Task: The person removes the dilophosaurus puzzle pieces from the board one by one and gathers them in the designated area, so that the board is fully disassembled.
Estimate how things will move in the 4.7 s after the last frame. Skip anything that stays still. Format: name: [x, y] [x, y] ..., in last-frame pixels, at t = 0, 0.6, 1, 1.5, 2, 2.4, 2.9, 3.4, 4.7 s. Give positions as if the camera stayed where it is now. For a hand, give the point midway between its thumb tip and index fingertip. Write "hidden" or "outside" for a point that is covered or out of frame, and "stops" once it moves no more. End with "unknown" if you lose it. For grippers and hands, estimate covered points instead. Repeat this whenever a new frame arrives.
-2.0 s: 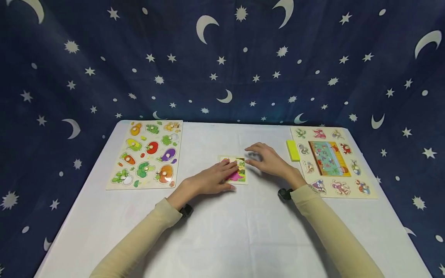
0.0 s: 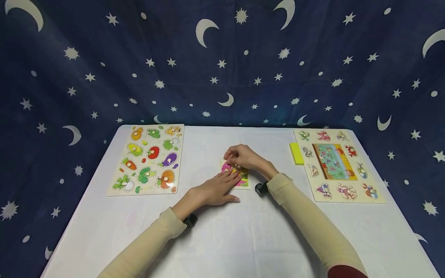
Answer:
pink dinosaur head puzzle piece: [227, 166] [246, 161] [258, 161] [260, 163] [260, 163] hidden hidden hidden hidden
right hand: [228, 161] [247, 155] [259, 157] [262, 159] [259, 158] [251, 158] [237, 160] stops

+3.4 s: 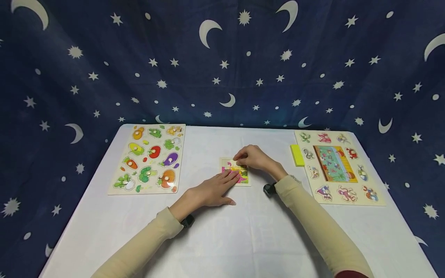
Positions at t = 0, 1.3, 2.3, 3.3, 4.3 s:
cream puzzle piece with pink spot: [234, 163] [233, 162] [255, 158] [271, 163] hidden
right hand: [237, 162] [237, 162] [256, 156] [274, 161] [251, 159]

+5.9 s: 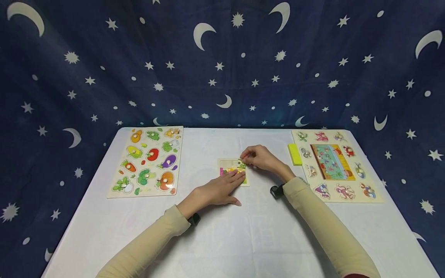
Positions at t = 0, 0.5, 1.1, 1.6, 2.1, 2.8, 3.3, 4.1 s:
dark foliage corner puzzle piece: [241, 163] [252, 163] [273, 164] [282, 165] stops
right hand: [244, 161] [253, 158] [275, 158] [284, 161] [284, 161] [255, 161] [231, 165] [223, 170]

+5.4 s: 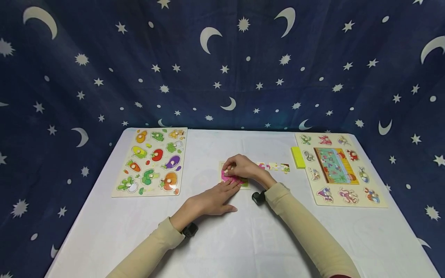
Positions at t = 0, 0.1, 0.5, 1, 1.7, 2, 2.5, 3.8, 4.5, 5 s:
pink dinosaur neck puzzle piece: [226, 174] [226, 174] [227, 174] [237, 171] [260, 173] stops
right hand: [225, 174] [225, 175] [226, 174] [238, 168] [264, 170] [267, 172] [259, 170] [238, 171] [237, 170] [242, 167]

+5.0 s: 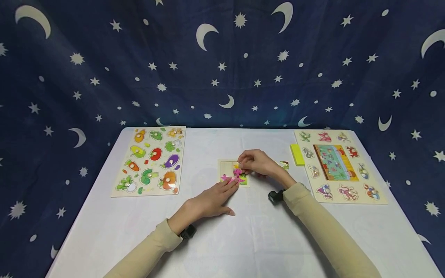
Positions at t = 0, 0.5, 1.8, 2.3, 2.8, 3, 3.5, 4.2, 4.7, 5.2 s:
pink and yellow dinosaur back puzzle piece: [238, 171] [257, 172] [274, 174] hidden hidden hidden hidden hidden [272, 175] [272, 175]
yellow and orange edge puzzle piece: [243, 175] [243, 175] [243, 175] [243, 175] [243, 175] [243, 175] [240, 173] [249, 171] [273, 172] [285, 173]
right hand: [241, 165] [258, 164] [278, 170] [258, 168] [246, 170] [246, 172] [246, 172] [256, 168] [278, 168] [290, 171]

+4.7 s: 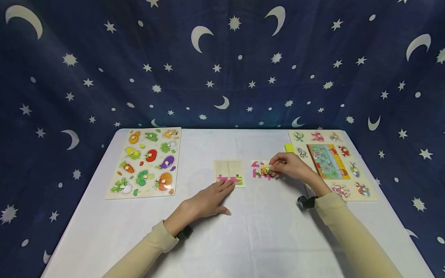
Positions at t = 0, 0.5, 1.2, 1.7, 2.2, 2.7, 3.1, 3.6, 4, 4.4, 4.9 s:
yellow and orange edge puzzle piece: [268, 171] [280, 172] [280, 175] hidden hidden hidden hidden hidden hidden [279, 174] [279, 174]
green and pink corner puzzle piece: [238, 181] [238, 181] [238, 181] [238, 181] [238, 181] [239, 181] [241, 180] [259, 180] [275, 182] [282, 185] [283, 186]
right hand: [272, 167] [284, 170] [284, 172] [258, 172] [241, 176] [240, 177] [243, 175] [261, 174] [278, 176] [286, 179] [286, 180]

